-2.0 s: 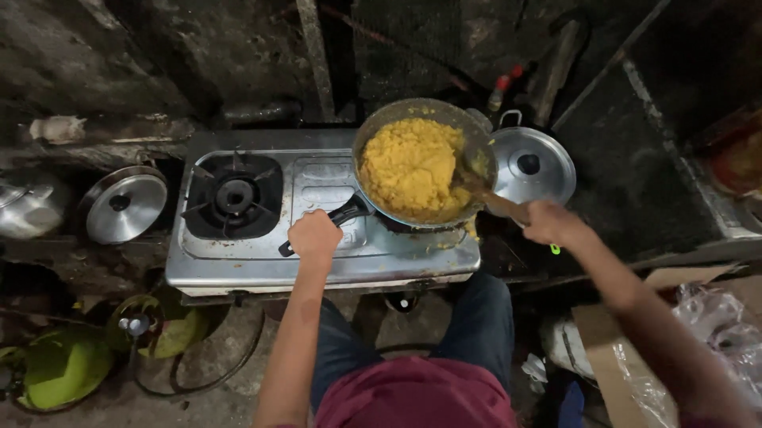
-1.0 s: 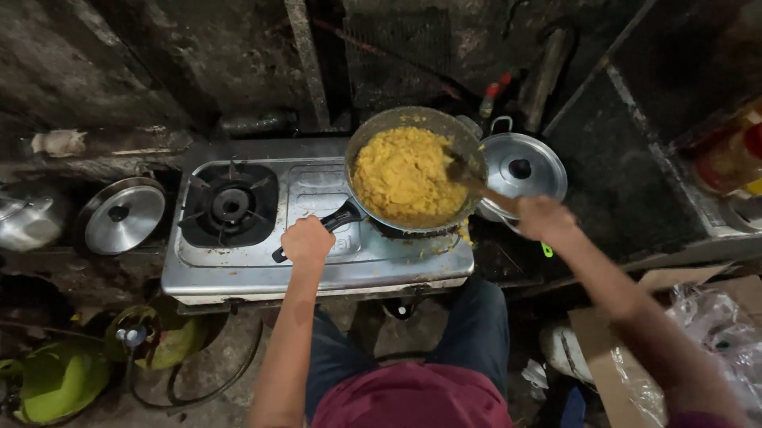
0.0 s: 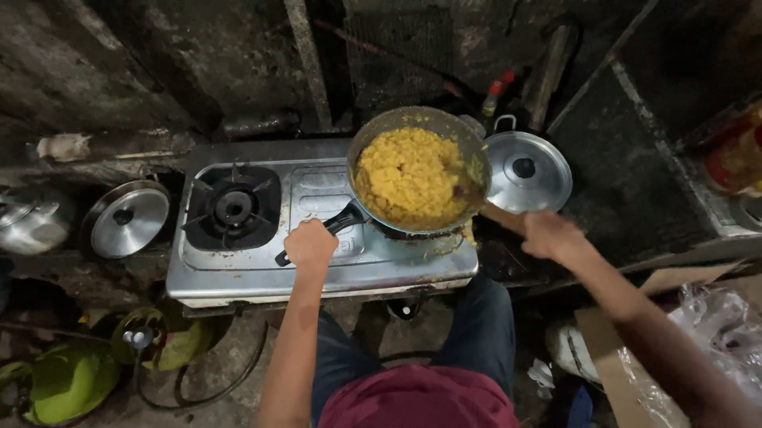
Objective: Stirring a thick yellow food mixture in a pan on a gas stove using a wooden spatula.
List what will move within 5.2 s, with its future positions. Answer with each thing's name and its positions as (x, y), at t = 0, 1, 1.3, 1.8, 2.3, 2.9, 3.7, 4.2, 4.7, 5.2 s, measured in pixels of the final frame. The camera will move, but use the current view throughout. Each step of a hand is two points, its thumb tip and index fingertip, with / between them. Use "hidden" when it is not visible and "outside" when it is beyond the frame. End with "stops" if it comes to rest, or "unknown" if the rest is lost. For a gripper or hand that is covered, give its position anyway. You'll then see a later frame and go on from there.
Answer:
wooden spatula: (491, 210) (493, 178) (463, 215) (454, 219) (459, 208) (478, 224) (438, 212) (481, 196) (462, 204) (490, 183)
right hand: (523, 244)/(533, 239) (545, 222)/(544, 227) (492, 257)/(494, 248) (476, 269)/(480, 247) (507, 261)/(508, 255) (528, 247)/(526, 250) (443, 264)/(441, 256) (512, 250)/(517, 248) (492, 251)/(498, 252) (529, 226)/(529, 215)

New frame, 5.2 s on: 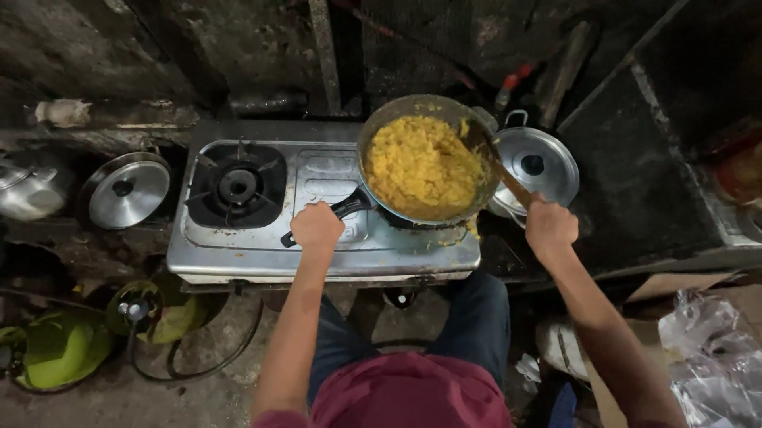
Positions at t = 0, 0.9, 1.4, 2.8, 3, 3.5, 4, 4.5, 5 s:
wooden spatula: (502, 174) (477, 205) (501, 180) (496, 202) (459, 217) (493, 183) (473, 203) (468, 205) (463, 208)
right hand: (539, 219)/(539, 207) (499, 246)/(503, 244) (553, 236)/(550, 232) (531, 245)/(535, 241) (469, 264)/(475, 272) (533, 235)/(528, 226) (496, 241)/(500, 235) (484, 244)/(483, 229) (509, 259)/(503, 235)

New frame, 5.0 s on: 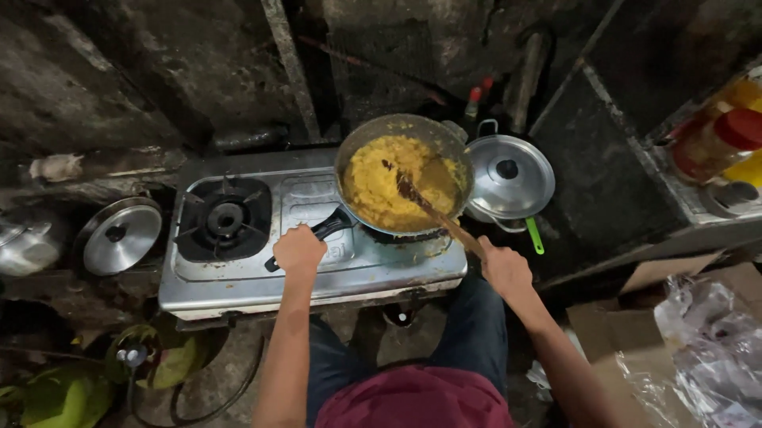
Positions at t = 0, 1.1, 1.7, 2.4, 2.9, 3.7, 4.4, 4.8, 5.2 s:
wooden spatula: (441, 218) (511, 175) (493, 184) (441, 223) (429, 203) (433, 219) (492, 198) (488, 203) (453, 205)
right hand: (490, 262)/(481, 239) (561, 215)/(582, 215) (544, 171)/(552, 175) (456, 245)/(470, 252) (445, 251)/(451, 261) (440, 276)/(432, 281) (547, 230)/(557, 234) (537, 214)/(537, 211) (477, 234)/(488, 230)

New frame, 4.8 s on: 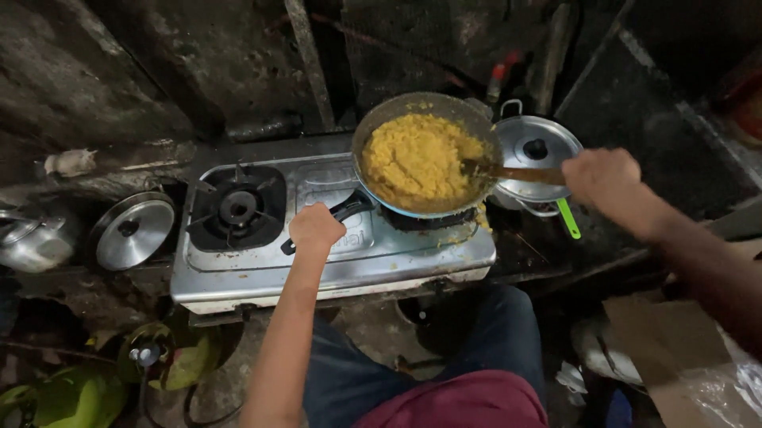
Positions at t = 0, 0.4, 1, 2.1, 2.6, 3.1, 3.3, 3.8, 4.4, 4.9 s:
wooden spatula: (522, 174) (480, 181) (474, 182) (465, 192) (471, 182) (516, 156) (534, 161) (496, 167) (495, 168) (513, 171)
left hand: (336, 229)/(326, 224) (342, 227)/(323, 227) (345, 222)/(322, 227) (347, 216)/(324, 230) (347, 216)/(326, 229) (340, 224)/(326, 234) stops
right hand: (579, 181)/(577, 180) (508, 210)/(519, 206) (491, 216)/(509, 218) (488, 226)/(503, 221) (498, 248)/(502, 235) (561, 199)/(586, 204) (606, 179)/(612, 183) (541, 193)/(543, 193) (538, 199)/(548, 187) (571, 183)/(582, 179)

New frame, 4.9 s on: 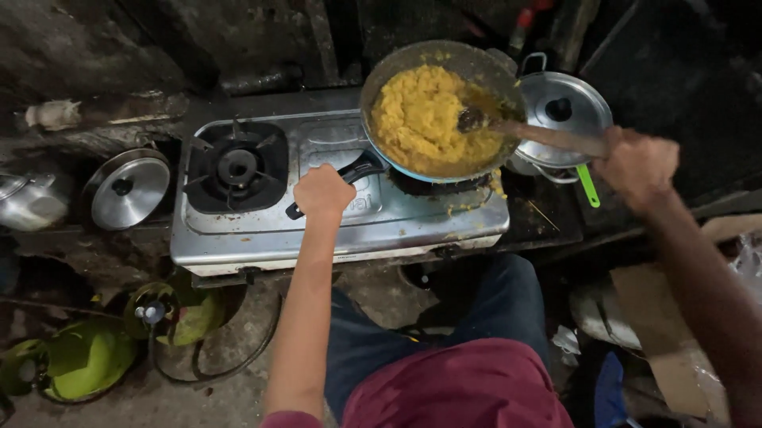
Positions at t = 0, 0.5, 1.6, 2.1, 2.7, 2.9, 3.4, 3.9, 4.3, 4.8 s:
wooden spatula: (538, 134) (583, 124) (504, 149) (546, 124) (560, 134) (514, 161) (491, 164) (477, 144) (530, 124) (532, 144)
right hand: (602, 149)/(614, 145) (658, 146)/(687, 136) (547, 177)/(551, 173) (622, 115)/(633, 127) (634, 132)/(636, 136) (568, 167)/(588, 178) (529, 197)/(541, 195) (509, 198)/(525, 213) (588, 165)/(635, 169) (597, 156)/(600, 164)

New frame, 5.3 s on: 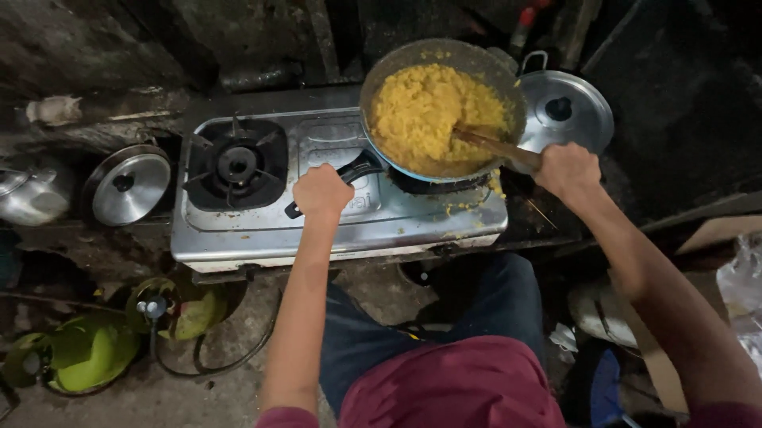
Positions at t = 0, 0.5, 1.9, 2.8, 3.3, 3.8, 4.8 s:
wooden spatula: (498, 147) (481, 136) (516, 128) (518, 135) (565, 103) (507, 115) (562, 113)
right hand: (542, 171)/(553, 171) (516, 189)/(543, 179) (564, 147)/(568, 150) (565, 147)/(574, 152) (644, 121)/(657, 133) (555, 125)/(556, 130) (643, 121)/(640, 140)

